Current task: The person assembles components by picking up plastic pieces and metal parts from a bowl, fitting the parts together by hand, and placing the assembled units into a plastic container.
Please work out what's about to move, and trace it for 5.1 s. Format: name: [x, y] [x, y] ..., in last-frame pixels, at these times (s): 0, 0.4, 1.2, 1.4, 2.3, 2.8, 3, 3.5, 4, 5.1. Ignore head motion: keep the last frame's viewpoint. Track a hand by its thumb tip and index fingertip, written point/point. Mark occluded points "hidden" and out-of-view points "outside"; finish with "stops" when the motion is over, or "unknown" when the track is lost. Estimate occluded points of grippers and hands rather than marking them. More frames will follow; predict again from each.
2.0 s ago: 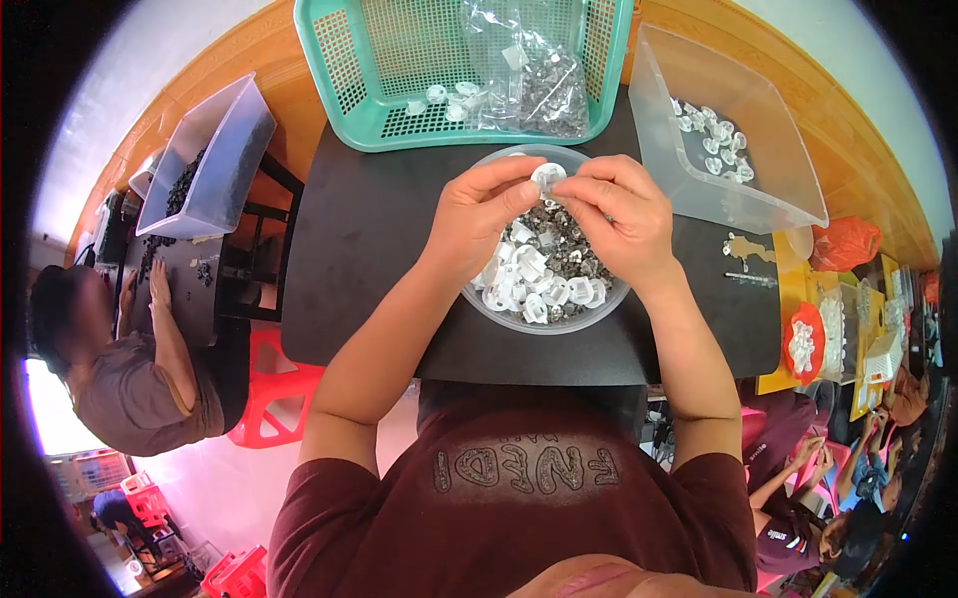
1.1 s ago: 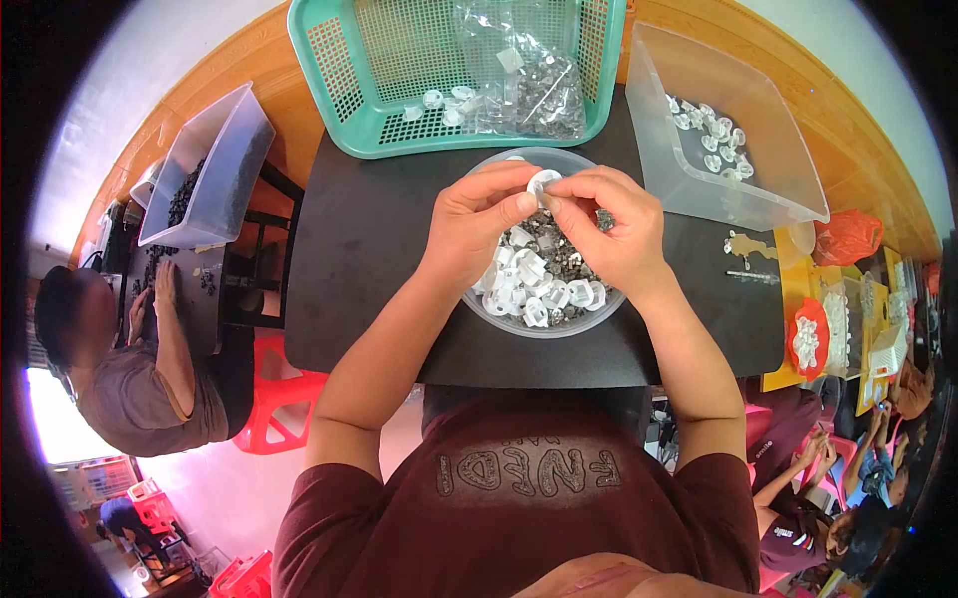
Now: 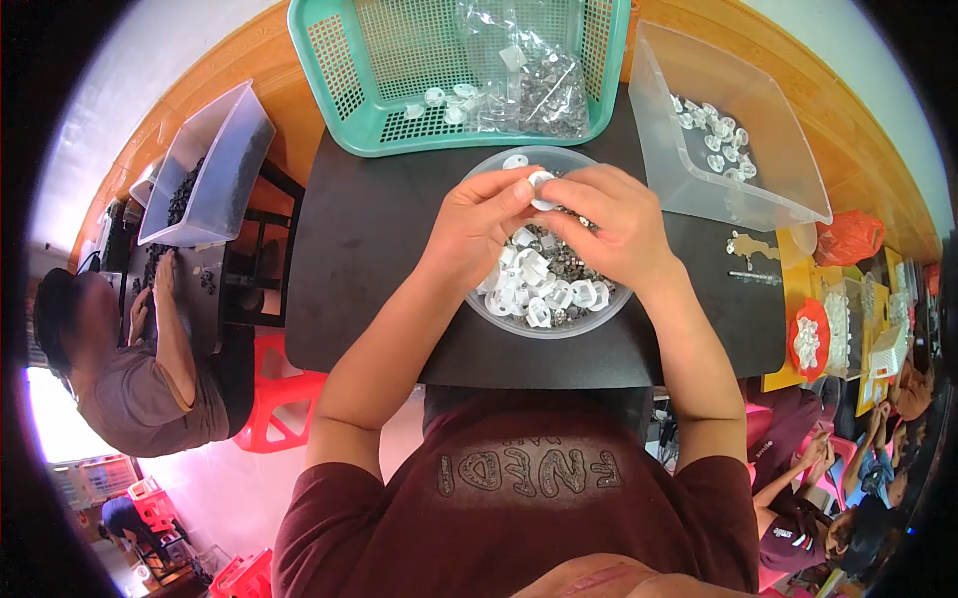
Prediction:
white round plastic piece: [542, 188] [677, 114] hidden hidden hidden hidden hidden hidden hidden hidden
white round plastic piece: hidden hidden [541, 173] [534, 177] [542, 184] [583, 266] [583, 266] [568, 217] [544, 187] [547, 195]
left hand: [518, 181]/[539, 167] [502, 160]/[521, 140] [510, 167]/[521, 158] [518, 170]/[538, 160] [520, 175]/[544, 158] [536, 192]/[546, 181] [533, 187]/[543, 181] [554, 212]/[562, 202] [532, 191]/[541, 165] [533, 187]/[534, 178]
right hand: [548, 213]/[544, 188] [668, 141]/[683, 120] [553, 197]/[555, 179] [552, 202]/[546, 187] [558, 192]/[557, 187] [562, 187]/[561, 183] [588, 251]/[587, 240] [578, 209]/[578, 217] [565, 201]/[561, 186] [563, 194]/[558, 183]

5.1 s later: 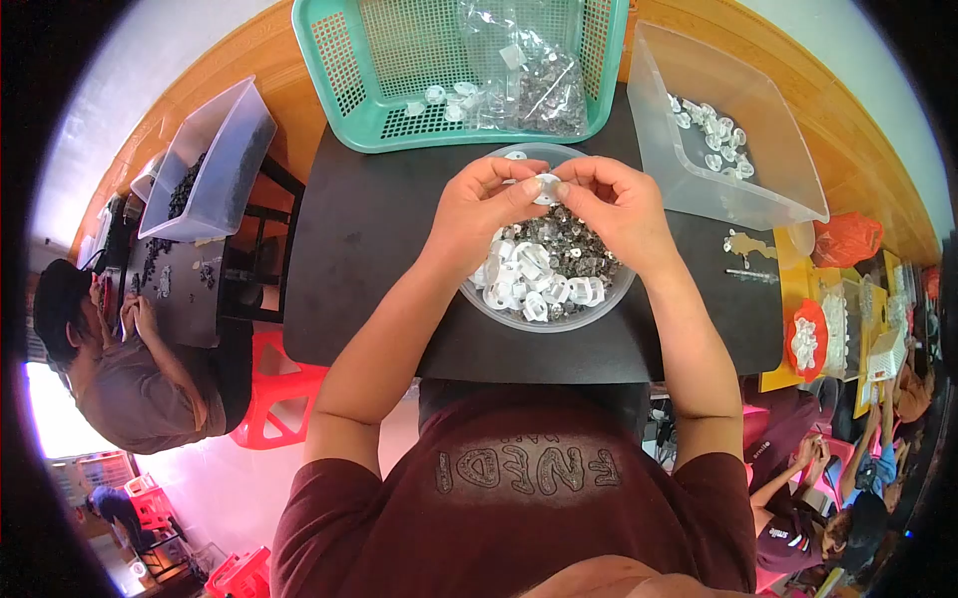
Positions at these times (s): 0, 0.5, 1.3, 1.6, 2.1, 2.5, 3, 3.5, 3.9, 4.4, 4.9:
white round plastic piece: [545, 188] [540, 181] [535, 180] [534, 179] [538, 182] [541, 186] [541, 185] [540, 182] [546, 186] [536, 183] [564, 162]
small metal clip: hidden hidden hidden [568, 187] [544, 188] [543, 189] [541, 191] [539, 191] [542, 195] hidden hidden
left hand: [530, 181]/[532, 173] [526, 182]/[534, 164] [512, 169]/[528, 161] [512, 168]/[529, 161] [519, 175]/[535, 165] [521, 179]/[538, 168] [521, 179]/[535, 165] [520, 180]/[533, 163] [526, 183]/[538, 168] [515, 170]/[531, 167] [517, 161]/[547, 166]
right hand: [560, 188]/[556, 178] [584, 204]/[584, 194] [590, 216]/[591, 209] [577, 197]/[577, 186] [562, 197]/[559, 184] [566, 200]/[557, 189] [565, 205]/[555, 193] [552, 199]/[551, 187] [556, 198]/[560, 193] [548, 201]/[544, 181] [577, 181]/[571, 161]

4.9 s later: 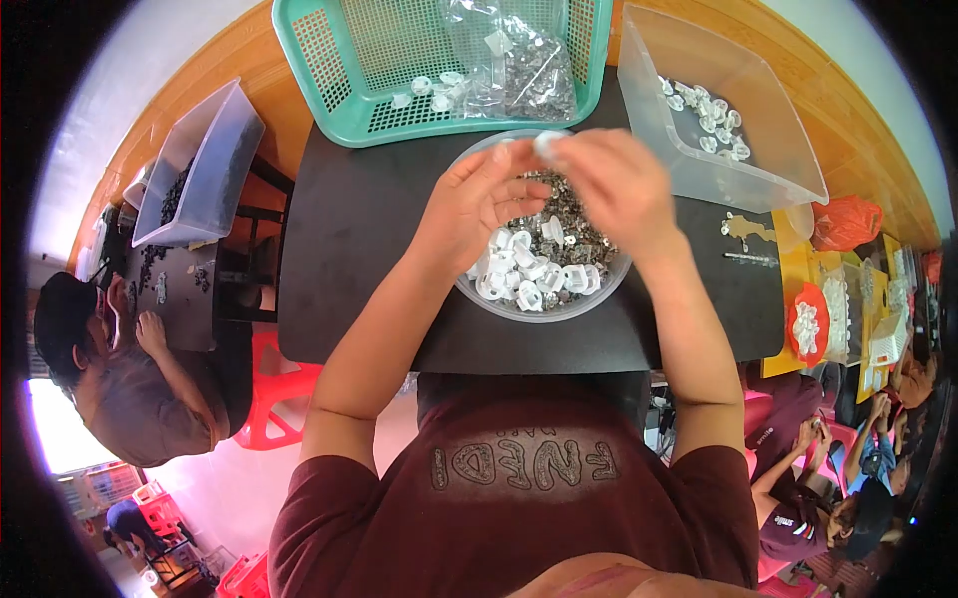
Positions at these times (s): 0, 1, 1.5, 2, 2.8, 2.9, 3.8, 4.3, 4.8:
white round plastic piece: hidden [544, 186] [537, 184] [537, 173] [532, 169] [533, 168] [531, 167] stops
left hand: [502, 147]/[534, 151] [526, 180]/[539, 169] [517, 167]/[536, 160] [520, 173]/[537, 157] [515, 167]/[527, 152] [513, 167]/[526, 151] [510, 166]/[525, 151] stops
right hand: [565, 165]/[557, 144] [551, 183]/[553, 178] [549, 182]/[543, 171] [551, 168]/[550, 175] [584, 182]/[587, 175] [581, 179]/[584, 171] [589, 197]/[587, 193] [565, 169]/[563, 159] [566, 176]/[562, 163]

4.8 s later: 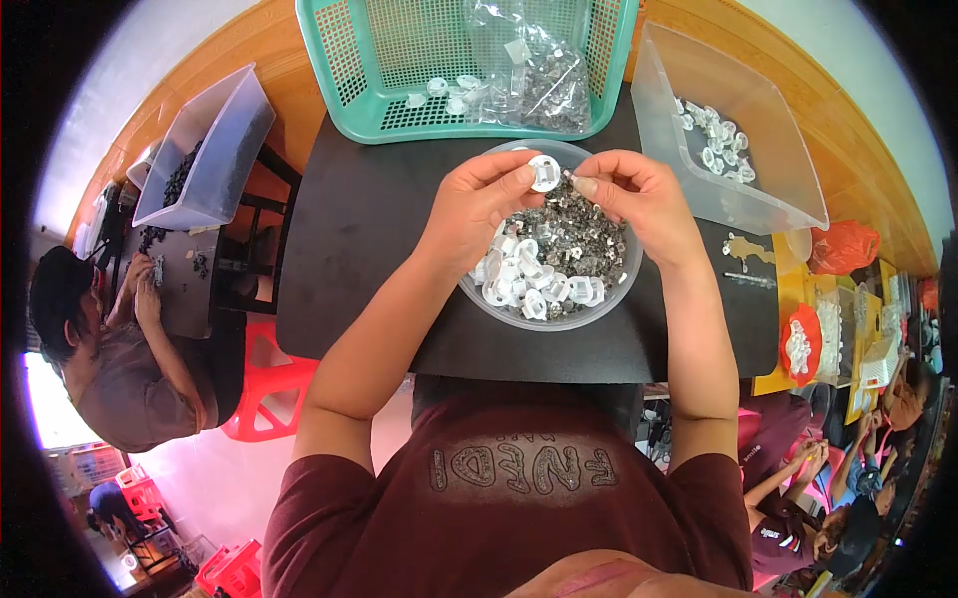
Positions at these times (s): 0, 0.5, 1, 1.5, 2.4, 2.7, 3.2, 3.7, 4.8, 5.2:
white round plastic piece: hidden hidden hidden hidden hidden [525, 253] [547, 193] [546, 181] stops
small metal clip: [569, 176] [549, 186] [550, 191] [551, 195] hidden hidden hidden hidden hidden hidden
small metal clip: hidden hidden hidden hidden hidden hidden hidden [574, 168] [547, 185] [550, 188]
left hand: [524, 171]/[537, 156] [529, 181]/[541, 161] [531, 183]/[543, 163] [534, 188]/[548, 170] [501, 152]/[527, 147] [494, 151]/[521, 150] [531, 177]/[546, 171] [527, 176]/[543, 164] [527, 180]/[541, 161] [534, 187]/[545, 164]
right hand: [582, 189]/[578, 176] [568, 195]/[565, 183] [563, 199]/[564, 186] [566, 197]/[568, 183] [670, 135]/[684, 126] [531, 256]/[533, 244] [558, 187]/[556, 187] [577, 179]/[575, 175] [566, 194]/[566, 180] [565, 200]/[566, 189]

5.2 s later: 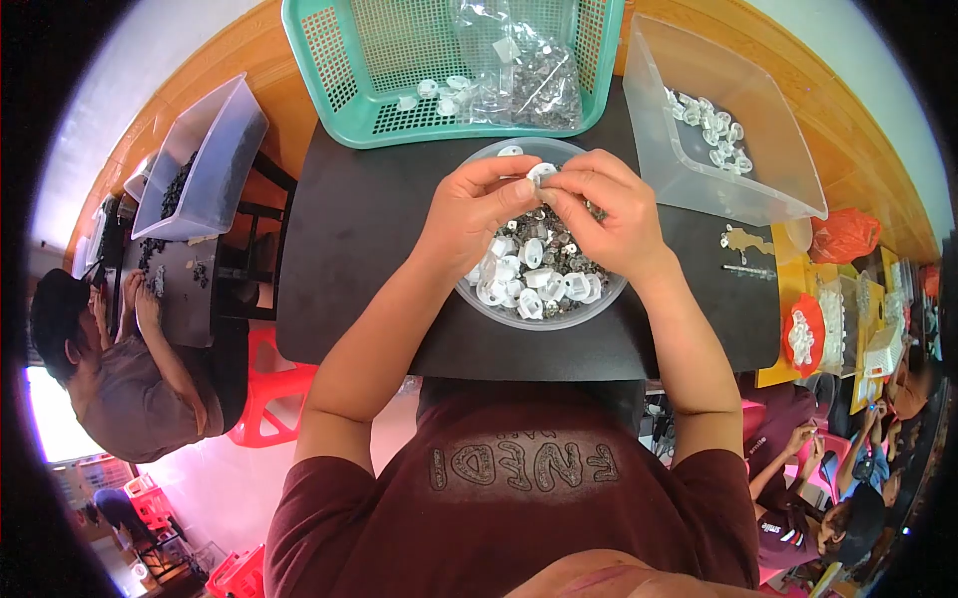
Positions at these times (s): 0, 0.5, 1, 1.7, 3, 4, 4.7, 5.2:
white round plastic piece: [542, 178] [539, 181] [600, 132] hidden hidden hidden hidden hidden
small metal clip: hidden hidden hidden hidden [561, 157] [524, 186] [531, 182] [536, 177]
left hand: [523, 187]/[534, 163] [526, 192]/[534, 166] [514, 165]/[537, 149] [538, 233]/[537, 220] [522, 184]/[529, 164] [509, 166]/[525, 157] [507, 164]/[529, 151] [515, 167]/[531, 154]
right hand: [554, 198]/[555, 187] [555, 195]/[552, 179] [607, 158]/[610, 136] [563, 199]/[557, 195] [562, 164]/[560, 155] [545, 191]/[543, 179] [549, 190]/[544, 180] [552, 188]/[550, 177]

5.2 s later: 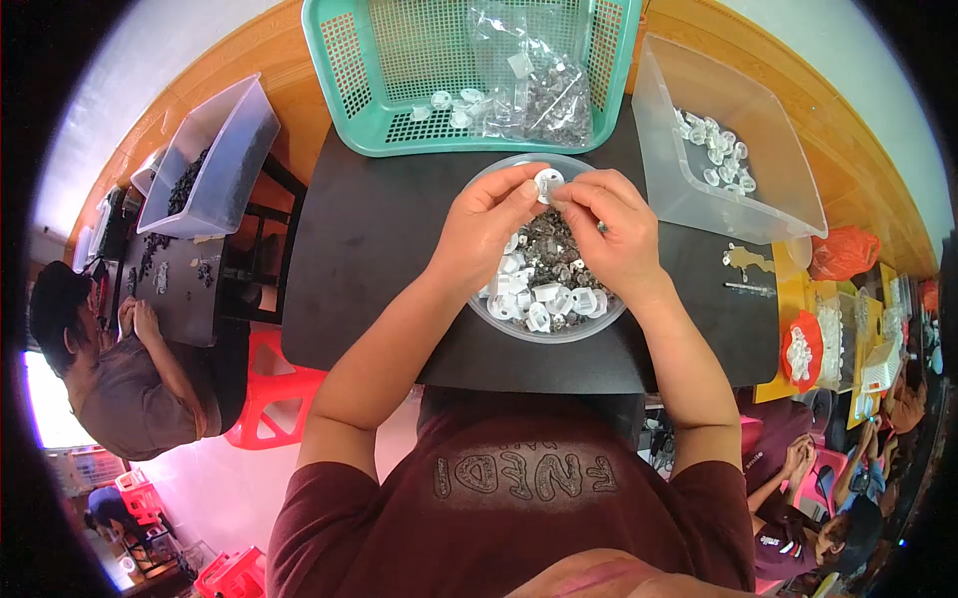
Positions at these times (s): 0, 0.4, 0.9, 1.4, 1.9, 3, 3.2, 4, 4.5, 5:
white round plastic piece: hidden hidden hidden hidden hidden [550, 189] [548, 187] [566, 204] [539, 181] [541, 184]
right hand: [566, 205]/[565, 195] [565, 206]/[564, 197] [567, 204]/[567, 195] [570, 199]/[567, 186] [571, 206]/[577, 184] [572, 208]/[566, 193] [581, 196]/[579, 178] [578, 195]/[570, 183] [577, 255]/[570, 246] [581, 246]/[579, 237]

